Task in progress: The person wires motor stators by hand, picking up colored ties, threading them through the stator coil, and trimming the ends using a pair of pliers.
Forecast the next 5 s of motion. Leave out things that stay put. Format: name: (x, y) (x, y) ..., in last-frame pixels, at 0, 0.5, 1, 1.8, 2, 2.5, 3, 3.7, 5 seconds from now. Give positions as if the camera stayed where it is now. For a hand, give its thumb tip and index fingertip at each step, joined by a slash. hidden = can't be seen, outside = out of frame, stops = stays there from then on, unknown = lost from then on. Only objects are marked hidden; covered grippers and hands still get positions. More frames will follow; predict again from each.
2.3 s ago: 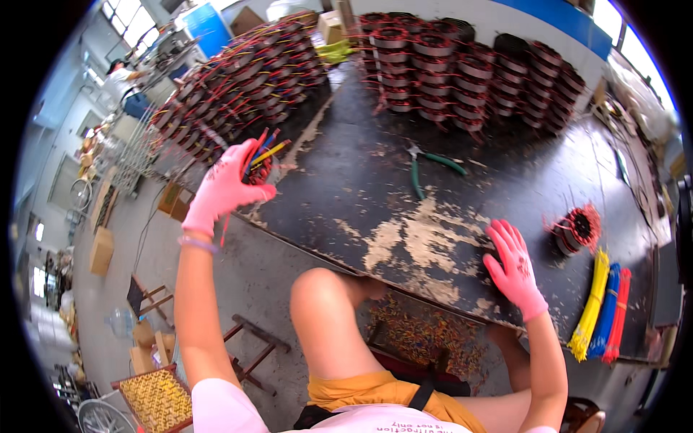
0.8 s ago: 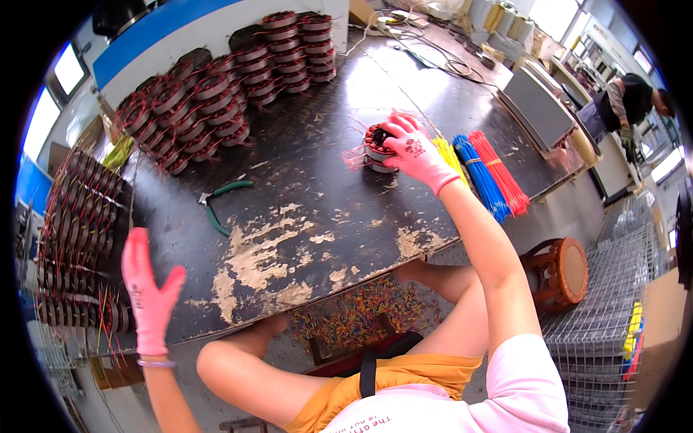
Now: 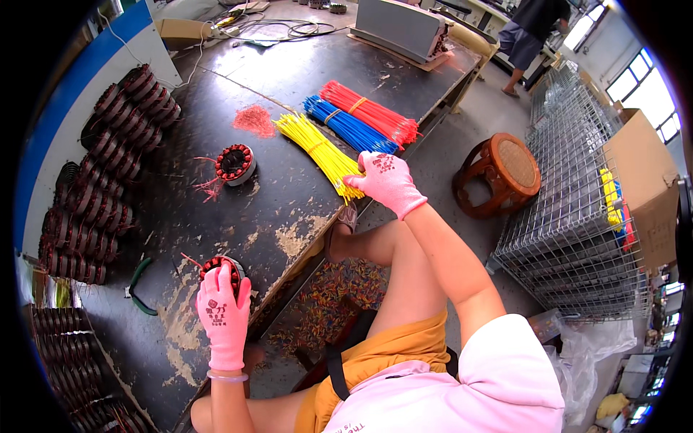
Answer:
stator with red copper coils: (221, 276) (217, 291) (216, 298) (215, 317) (218, 322) (216, 321) stops
yellow wire tie: hidden hidden (370, 163) (201, 324) (202, 323) (208, 321) (208, 325) (214, 324) (209, 328)
left hand: (242, 283)/(226, 265) (242, 307)/(229, 290) (245, 309)/(233, 288) (213, 300)/(206, 289) (216, 304)/(209, 293) (216, 298)/(206, 283) (232, 305)/(225, 296) (240, 301)/(235, 295) (241, 301)/(237, 295)
right hand: (347, 174)/(363, 167) (360, 167)/(368, 165) (401, 177)/(407, 176) (252, 293)/(248, 286) (261, 310)/(261, 302) (220, 284)/(229, 290) (242, 291)/(235, 287) (249, 292)/(234, 275) (248, 291)/(255, 299)

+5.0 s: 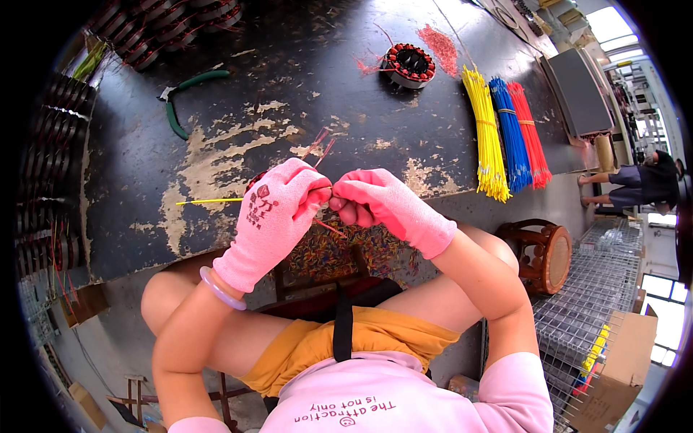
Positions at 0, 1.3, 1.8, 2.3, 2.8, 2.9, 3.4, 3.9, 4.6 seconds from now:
stator with red copper coils: (273, 196) (276, 197) (271, 199) (271, 197) (271, 198) (270, 199) (274, 210) stops
left hand: (319, 197)/(320, 188) (319, 200)/(322, 189) (316, 200)/(318, 191) (314, 200)/(318, 192) (317, 200)/(319, 192) (317, 200)/(319, 192) (270, 184)/(283, 164) stops
right hand: (334, 192)/(330, 204) (342, 184)/(340, 202) (339, 199)/(334, 179) (335, 201)/(349, 194) (342, 202)/(342, 186) (356, 190)/(360, 186) (318, 194)/(326, 191) (528, 169)/(532, 184) (511, 161)/(516, 166)

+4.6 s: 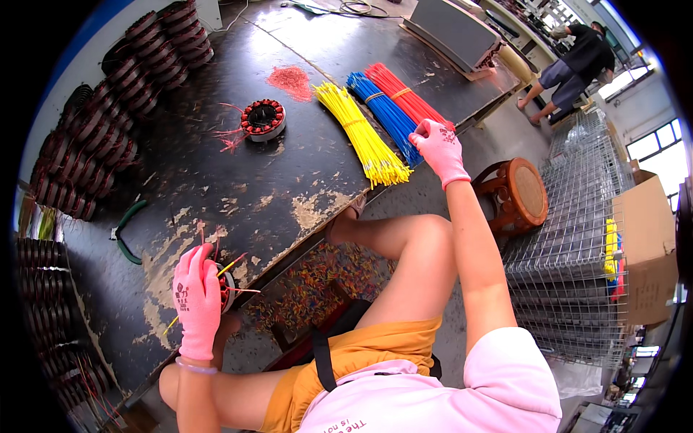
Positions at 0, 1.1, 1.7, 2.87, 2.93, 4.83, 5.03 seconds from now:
blue wire tie: hidden hidden (159, 292) (201, 292) (203, 290) (208, 286) (208, 286)
left hand: (208, 268)/(207, 250) (211, 267)/(209, 248) (208, 276)/(205, 256) (238, 272)/(230, 263) (239, 271)/(232, 262) (243, 271)/(238, 261) (243, 271)/(239, 261)
right hand: (410, 136)/(418, 136) (428, 139)/(431, 142) (248, 261)/(245, 249) (242, 257)/(237, 251) (242, 255)/(240, 250) (255, 263)/(243, 243) (251, 263)/(242, 245)

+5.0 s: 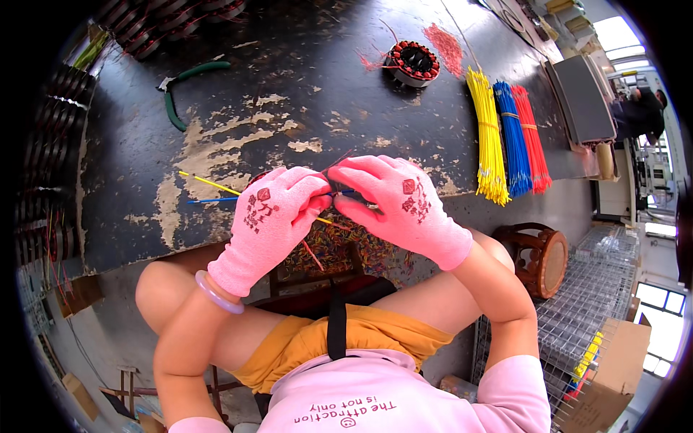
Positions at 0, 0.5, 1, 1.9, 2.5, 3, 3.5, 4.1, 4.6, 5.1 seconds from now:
blue wire tie: (269, 197) (269, 196) (269, 196) (267, 196) (265, 197) (267, 196) (263, 202) (259, 199) (256, 199) (254, 201)
red wire tie: hidden hidden hidden hidden hidden hidden hidden hidden (535, 161) (409, 215)
left hand: (320, 201)/(323, 188) (318, 201)/(323, 189) (319, 203)/(322, 190) (317, 201)/(321, 191) (319, 202)/(321, 190) (310, 202)/(315, 188) (290, 180)/(305, 156) (279, 178)/(294, 156) (282, 178)/(296, 157) (392, 206)/(410, 164)
right hand: (340, 200)/(339, 174) (348, 204)/(349, 185) (336, 191)/(338, 200) (370, 221)/(387, 212) (342, 206)/(350, 187) (333, 195)/(337, 187) (362, 177)/(363, 174) (537, 170)/(540, 174) (545, 177)/(549, 179) (463, 220)/(475, 202)

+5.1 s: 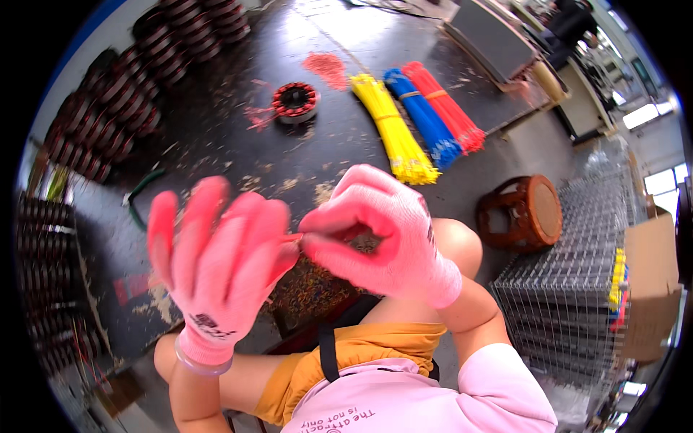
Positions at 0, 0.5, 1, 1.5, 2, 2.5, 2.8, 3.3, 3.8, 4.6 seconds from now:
red wire tie: (276, 241) (214, 262) (212, 260) (221, 262) stops
left hand: (272, 239)/(251, 209) (231, 236)/(226, 216) (244, 245)/(242, 235) (256, 246)/(250, 239) (258, 246)/(255, 241) stops
right hand: (335, 225)/(331, 207) (248, 233)/(248, 234) (269, 235)/(263, 227) (261, 227)/(260, 225) (272, 245)/(269, 233) (266, 235)/(271, 236) (267, 235)/(270, 222) (271, 237)/(271, 239) (273, 239)/(278, 252) (275, 243)/(275, 242)

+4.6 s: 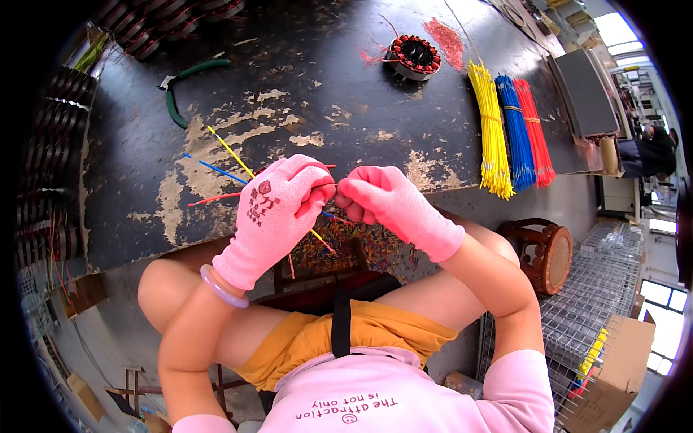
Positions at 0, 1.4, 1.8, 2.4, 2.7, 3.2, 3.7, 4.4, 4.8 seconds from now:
stator with red copper coils: hidden hidden hidden (262, 193) (268, 192) (275, 195) (271, 171) (268, 163) (266, 161)
yellow wire tie: (270, 192) (258, 193) (236, 195) (253, 190) (254, 184) (260, 182) (256, 164) stops
blue wire tie: (264, 192) (255, 192) (232, 193) (250, 188) (251, 186) (255, 184) (254, 164) stops
red wire tie: (263, 192) (258, 191) (237, 193) (256, 186) (263, 188) (259, 190) (257, 166) stops
green-handled cutting pliers: (182, 86) (182, 86) (182, 86) (182, 86) (182, 86) (181, 90) (361, 95) (365, 168) (383, 168)
left hand: (321, 193)/(322, 185) (305, 187)/(306, 181) (280, 183)/(281, 175) (253, 242)/(267, 163) (266, 235)/(276, 161) (280, 233)/(280, 164) (284, 210)/(274, 138) (267, 202)/(273, 131) (276, 197)/(264, 121)
right hand: (341, 193)/(338, 190) (373, 167)/(382, 165) (360, 213)/(350, 199) (300, 174)/(304, 172) (310, 163)/(315, 166) (182, 123)/(212, 76) (376, 107)/(340, 118) (368, 174)/(357, 200) (385, 173)/(367, 198)

